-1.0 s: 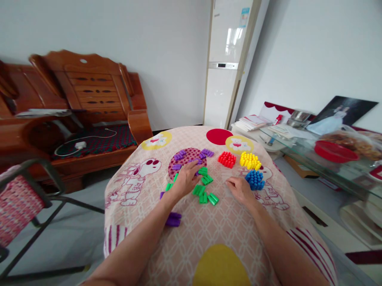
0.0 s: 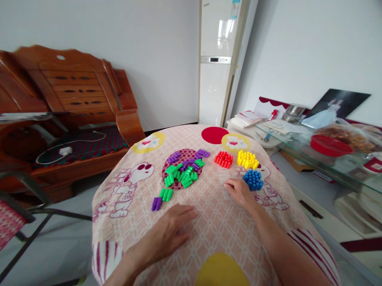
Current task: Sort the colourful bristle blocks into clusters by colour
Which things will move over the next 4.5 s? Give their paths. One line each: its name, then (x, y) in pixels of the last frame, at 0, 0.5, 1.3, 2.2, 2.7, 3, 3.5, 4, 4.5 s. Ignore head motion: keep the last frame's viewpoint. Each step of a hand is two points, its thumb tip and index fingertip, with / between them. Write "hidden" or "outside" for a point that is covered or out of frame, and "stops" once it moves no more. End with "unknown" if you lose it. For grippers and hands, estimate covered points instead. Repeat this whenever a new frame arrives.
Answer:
green bristle block: (199, 163) (199, 163) (216, 172) (228, 175) stops
green bristle block: hidden hidden hidden (187, 173) (193, 174) (209, 174) (225, 180) stops
green bristle block: (171, 169) (166, 165) (154, 175) stops
left hand: (187, 229)/(197, 212) (168, 187)/(177, 176) (214, 174)/(214, 172) (209, 176)/(213, 168) (189, 173)/(188, 168) (209, 169)/(209, 166) (223, 187)/(225, 176) (225, 184)/(224, 176) (202, 177)/(206, 171)
right hand: (226, 185)/(225, 190) (226, 185)/(224, 189) (226, 183)/(225, 187) (229, 179)/(229, 184) (230, 179)/(231, 182) (230, 179)/(231, 183) (231, 181)/(231, 184) (231, 181)/(231, 184) (234, 182)/(231, 182)

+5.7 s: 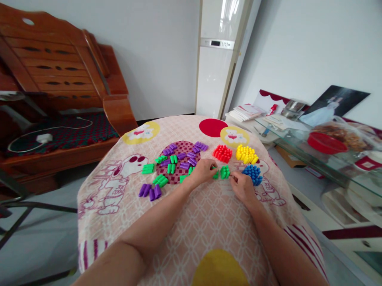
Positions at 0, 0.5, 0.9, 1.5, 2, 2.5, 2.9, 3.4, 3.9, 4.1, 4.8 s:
green bristle block: (148, 168) (148, 168) (148, 168) (150, 162) (215, 172) (216, 173) (216, 173) (216, 173) hidden hidden hidden
green bristle block: (161, 159) (161, 159) (161, 159) (161, 159) (161, 159) (161, 159) (171, 156) (183, 152) (227, 173) (226, 172) hidden
left hand: (215, 169)/(217, 169) (217, 171)/(220, 170) (184, 154)/(186, 149) (156, 160)/(155, 156) (217, 169)/(218, 170) (212, 166)/(216, 164) (166, 152)/(164, 152) (180, 153)/(183, 151) (223, 179)/(226, 178) (223, 179)/(226, 178) (160, 174)/(160, 171)

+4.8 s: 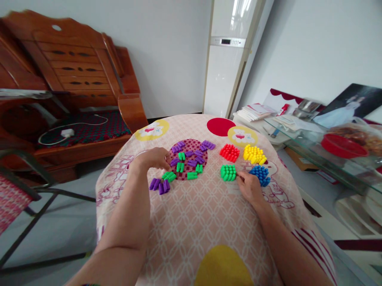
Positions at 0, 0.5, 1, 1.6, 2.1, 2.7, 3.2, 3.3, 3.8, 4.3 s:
green bristle block: (169, 176) (185, 166) (217, 171) (219, 171) (219, 171) hidden hidden hidden hidden hidden
green bristle block: (199, 168) (199, 168) (199, 168) (199, 168) (206, 165) (222, 162) (223, 165) (223, 165) hidden hidden
green bristle block: (181, 156) (181, 156) (181, 156) (181, 156) (181, 156) (181, 156) (181, 156) (182, 157) (183, 159) (206, 164)
left hand: (169, 170)/(168, 166) (188, 161)/(191, 159) (217, 162)/(215, 168) (194, 155)/(196, 156) (207, 169)/(209, 163) (221, 159)/(223, 158) (215, 154)/(217, 153) (201, 150)/(203, 148) (183, 154)/(185, 151) (203, 161)/(207, 162)

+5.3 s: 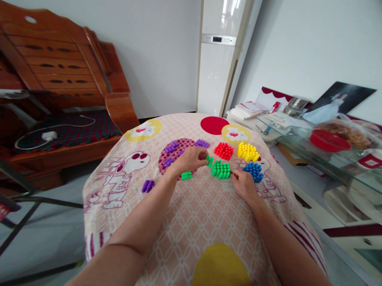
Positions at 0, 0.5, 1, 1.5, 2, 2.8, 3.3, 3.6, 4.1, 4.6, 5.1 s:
green bristle block: (209, 160) (216, 173) (217, 176) stops
green bristle block: (174, 168) (174, 168) (174, 168) (173, 169) (186, 161) (207, 167) (210, 168) (211, 167) (211, 167) (211, 167) hidden
green bristle block: (187, 176) (187, 176) (187, 176) (187, 176) (187, 176) (187, 176) (187, 176) (187, 176) (187, 176) (206, 171) (212, 174)
left hand: (205, 162)/(206, 162) (211, 174)/(215, 174) (211, 172)/(213, 171) (172, 168)/(174, 165) (187, 157)/(190, 158) (206, 171)/(209, 171) (212, 164)/(210, 170) (209, 160)/(211, 162) (187, 177)/(191, 173) (205, 171)/(208, 170) (207, 172)/(210, 169)

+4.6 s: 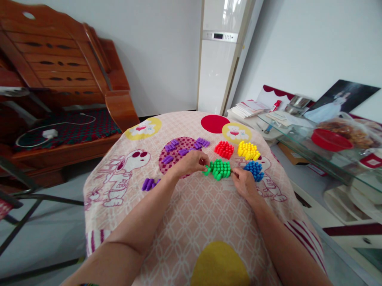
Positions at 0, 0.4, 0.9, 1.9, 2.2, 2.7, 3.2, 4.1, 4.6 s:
left hand: (205, 170)/(208, 168) (207, 171)/(210, 168) (207, 145)/(207, 137) unknown
right hand: (233, 174)/(232, 179) (232, 174)/(232, 179) (233, 174)/(230, 178) (233, 201)/(227, 197) (227, 208)/(222, 203) (228, 206)/(223, 201) (229, 206)/(223, 200) (234, 200)/(233, 197) (235, 199)/(235, 200)

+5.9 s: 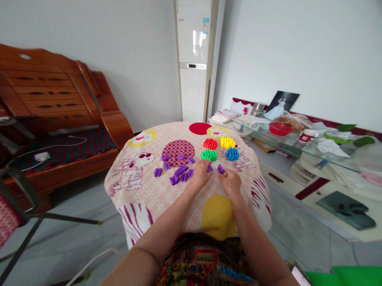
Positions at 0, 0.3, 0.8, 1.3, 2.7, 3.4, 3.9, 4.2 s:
purple bristle block: (190, 173) (190, 173) (190, 173) (190, 173) (211, 171) (210, 170) (214, 171) (214, 171)
left hand: (209, 172)/(211, 164) (216, 177)/(218, 166) (212, 175)/(214, 168) (216, 177)/(218, 168) (210, 174)/(212, 166) (211, 172)/(212, 167) (208, 167)/(209, 163) (177, 154)/(176, 149)

